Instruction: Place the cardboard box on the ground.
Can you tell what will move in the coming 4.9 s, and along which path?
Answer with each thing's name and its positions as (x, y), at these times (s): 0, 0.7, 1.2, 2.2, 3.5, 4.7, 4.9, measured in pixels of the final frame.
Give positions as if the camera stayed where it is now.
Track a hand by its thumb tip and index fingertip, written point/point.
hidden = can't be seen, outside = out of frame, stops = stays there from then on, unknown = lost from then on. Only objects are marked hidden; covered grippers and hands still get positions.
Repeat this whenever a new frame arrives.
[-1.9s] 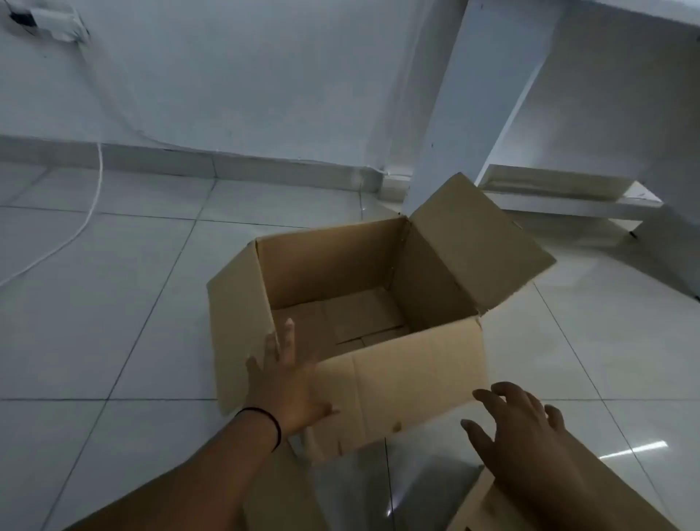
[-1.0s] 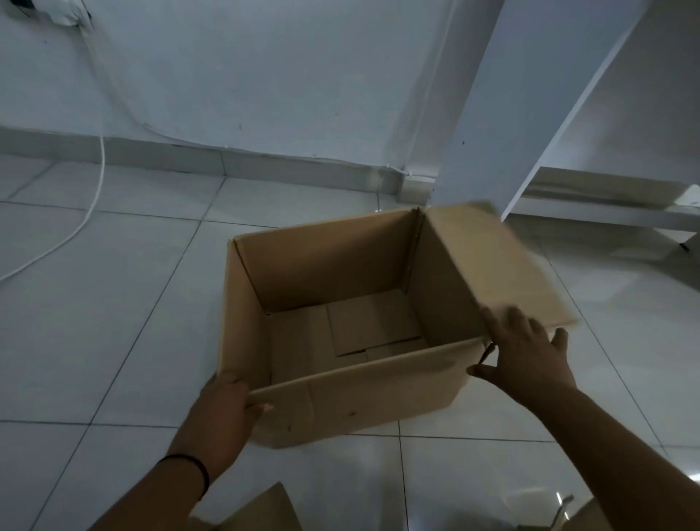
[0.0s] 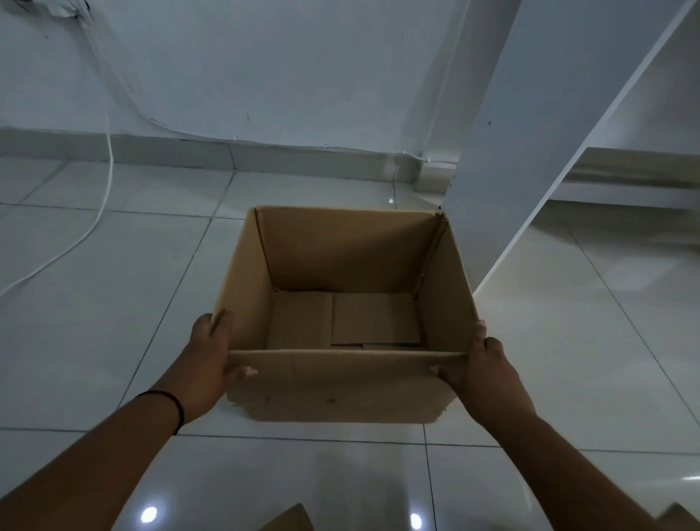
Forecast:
large deep cardboard box: (348, 315) (347, 364) stops
shallow cardboard box with red sides: (290, 521) (290, 521) (290, 521) outside outside outside outside
small cardboard box marked Pico: (675, 519) (675, 519) (675, 519) (675, 519) (675, 519) outside outside
left hand: (255, 366)/(234, 311) (212, 409)/(163, 338) outside outside outside outside outside
right hand: (430, 366)/(480, 319) (477, 436)/(537, 378) outside outside outside outside outside

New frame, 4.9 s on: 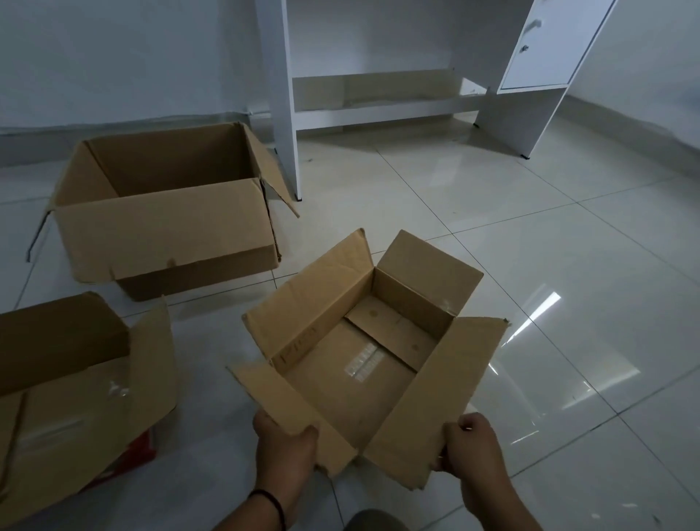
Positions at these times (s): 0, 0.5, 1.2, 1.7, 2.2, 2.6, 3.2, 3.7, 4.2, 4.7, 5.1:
shallow cardboard box with red sides: (68, 411) (68, 411) (68, 411) (68, 411) (68, 411) (39, 424) (24, 451) (19, 347) (81, 92) outside outside
small cardboard box marked Pico: (370, 359) (367, 353) (376, 337) (370, 314) stops
left hand: (310, 421)/(284, 404) (261, 380)/(267, 343) (283, 338)/(279, 325) (135, 356)/(131, 340) outside outside outside outside outside outside outside
right hand: (452, 434)/(448, 432) (481, 383)/(488, 371) (482, 354)/(512, 361) (364, 348)/(367, 343) (136, 399)/(162, 385) (120, 400)/(153, 360) (134, 384)/(134, 384) (185, 271)/(176, 276) (224, 2)/(223, 13) outside outside

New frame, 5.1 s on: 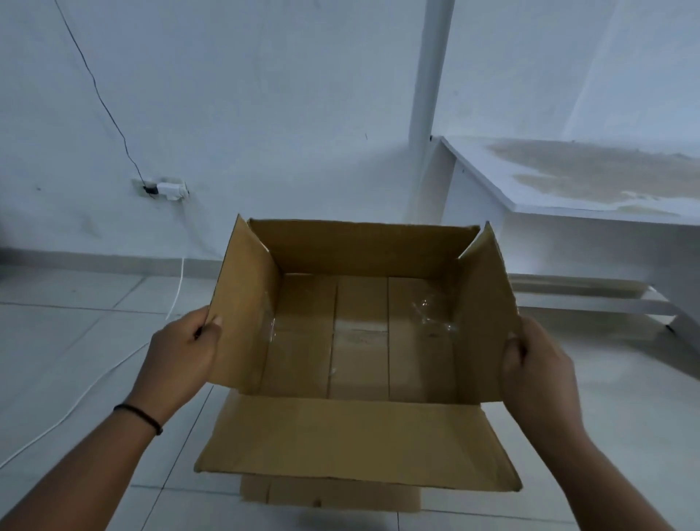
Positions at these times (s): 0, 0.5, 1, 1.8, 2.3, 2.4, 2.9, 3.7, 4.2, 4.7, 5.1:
shallow cardboard box with red sides: (361, 345) (337, 349) (339, 381) (338, 393) (340, 385) stops
left hand: (219, 317)/(222, 332) (253, 329)/(253, 341) (272, 375)/(274, 370) (276, 387)/(275, 376) (287, 380)/(261, 347) (280, 381)/(261, 343) (342, 495)/(348, 457) outside outside outside outside
right hand: (514, 335)/(496, 335) (436, 338)/(429, 335) (418, 389)/(416, 387) (399, 390)/(401, 390) (405, 386)/(425, 375) (420, 412)/(436, 401) outside outside outside outside outside

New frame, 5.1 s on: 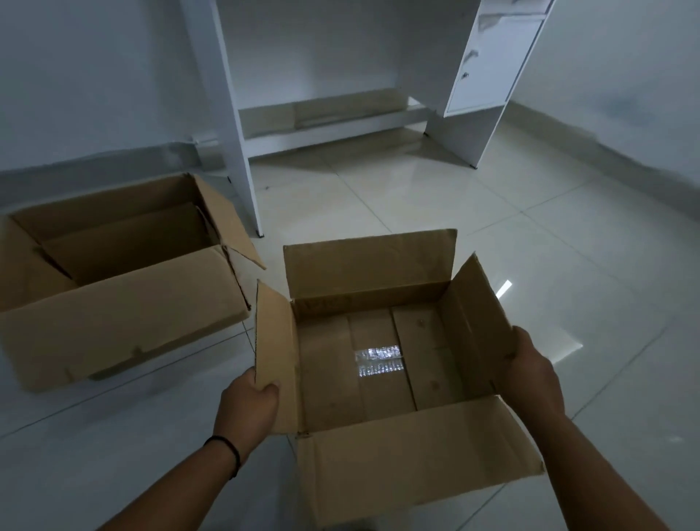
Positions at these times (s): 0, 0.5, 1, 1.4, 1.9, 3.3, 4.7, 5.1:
large deep cardboard box: (126, 279) (126, 279) (126, 279) (126, 279) (126, 279) (126, 279) (126, 279) (139, 262)
small cardboard box marked Pico: (381, 361) (324, 375) (44, 221) outside (18, 173) (121, 251) (106, 245) (118, 246)
left hand: (274, 380)/(285, 378) (82, 403)/(97, 414) outside outside outside (17, 283)/(27, 292) (20, 265)/outside (80, 295)/(36, 278)
right hand: (510, 359)/(509, 334) (565, 343)/(551, 329) (276, 131)/(274, 112) (151, 44)/(148, 45) (167, 121)/(163, 128) (204, 229)/(209, 230) (170, 222)/(203, 206) (180, 279)/(204, 240)

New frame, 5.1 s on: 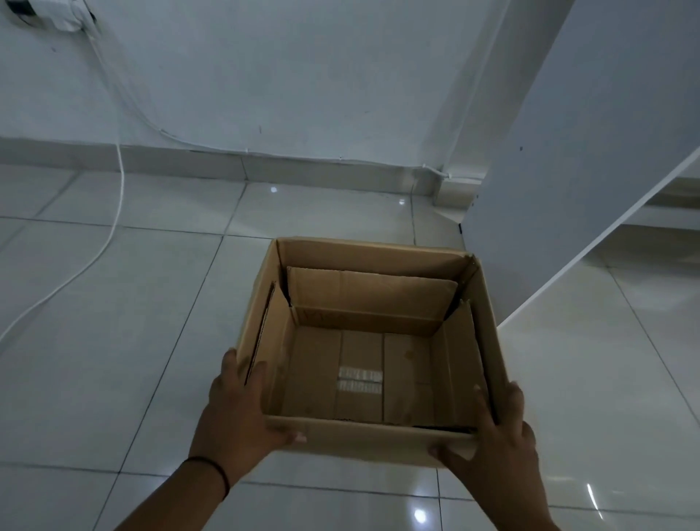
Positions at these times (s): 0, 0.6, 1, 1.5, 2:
large deep cardboard box: (370, 367) (382, 302) (384, 275) (380, 248) (381, 234)
small cardboard box marked Pico: (363, 353) (377, 251) (379, 217) (389, 187) (392, 176)
left hand: (311, 439)/(269, 361) (324, 296)/(305, 272) (331, 251)/(316, 231) (340, 222)/(323, 203) (344, 215)/(326, 201)
right hand: (429, 461)/(474, 396) (437, 306)/(453, 292) (434, 269)/(451, 260) (433, 235)/(451, 227) (440, 219)/(455, 203)

